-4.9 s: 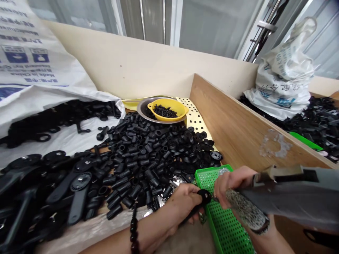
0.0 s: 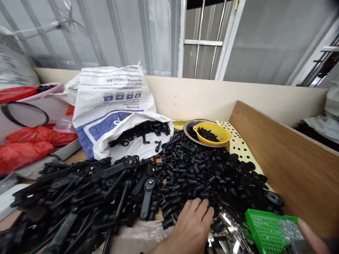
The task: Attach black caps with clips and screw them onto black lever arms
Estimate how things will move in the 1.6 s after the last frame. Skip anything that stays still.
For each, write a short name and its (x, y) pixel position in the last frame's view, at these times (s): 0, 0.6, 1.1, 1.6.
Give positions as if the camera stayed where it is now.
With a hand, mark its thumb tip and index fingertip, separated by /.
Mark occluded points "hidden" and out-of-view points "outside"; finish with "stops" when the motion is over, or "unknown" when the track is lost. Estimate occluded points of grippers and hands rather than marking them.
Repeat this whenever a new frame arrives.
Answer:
left hand: (205, 225)/(213, 210) (181, 217)/(191, 204) (182, 220)/(192, 207) (184, 219)/(194, 208)

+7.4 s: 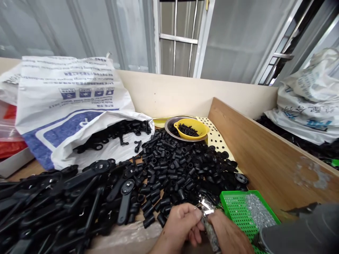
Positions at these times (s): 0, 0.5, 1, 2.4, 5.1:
left hand: (204, 208)/(201, 218) (210, 224)/(201, 236) (204, 212)/(207, 220) (166, 240)/(176, 234) outside

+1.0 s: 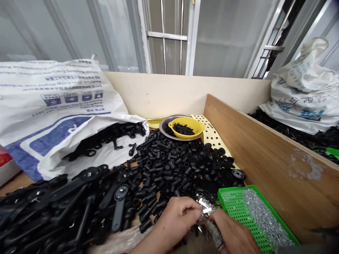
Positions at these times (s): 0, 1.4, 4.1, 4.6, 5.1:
left hand: (200, 212)/(204, 219) (164, 243)/(173, 236) outside outside outside
right hand: (226, 237)/(208, 220) (195, 250)/(184, 242) unknown

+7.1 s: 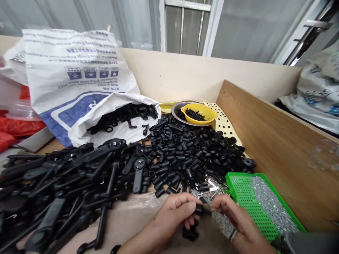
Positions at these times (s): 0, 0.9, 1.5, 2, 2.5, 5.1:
black plastic cap: (198, 210) (203, 208) (203, 211) (203, 218) (203, 218) (199, 228)
left hand: (200, 203)/(202, 207) (202, 205)/(206, 207) (205, 209)/(207, 208) (208, 224)/(212, 215) (205, 215)/(208, 218) (201, 229)/(207, 226)
right hand: (231, 234)/(212, 214) (226, 222)/(212, 206) (217, 225)/(208, 209) (213, 234)/(202, 210) (215, 240)/(208, 211) unknown

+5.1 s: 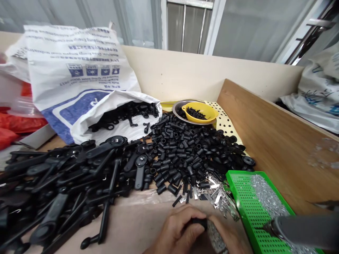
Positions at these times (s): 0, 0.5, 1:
black plastic cap: (200, 224) (200, 208) (201, 208)
left hand: (202, 224)/(208, 222) (200, 211)/(207, 210) (191, 191)/(194, 195)

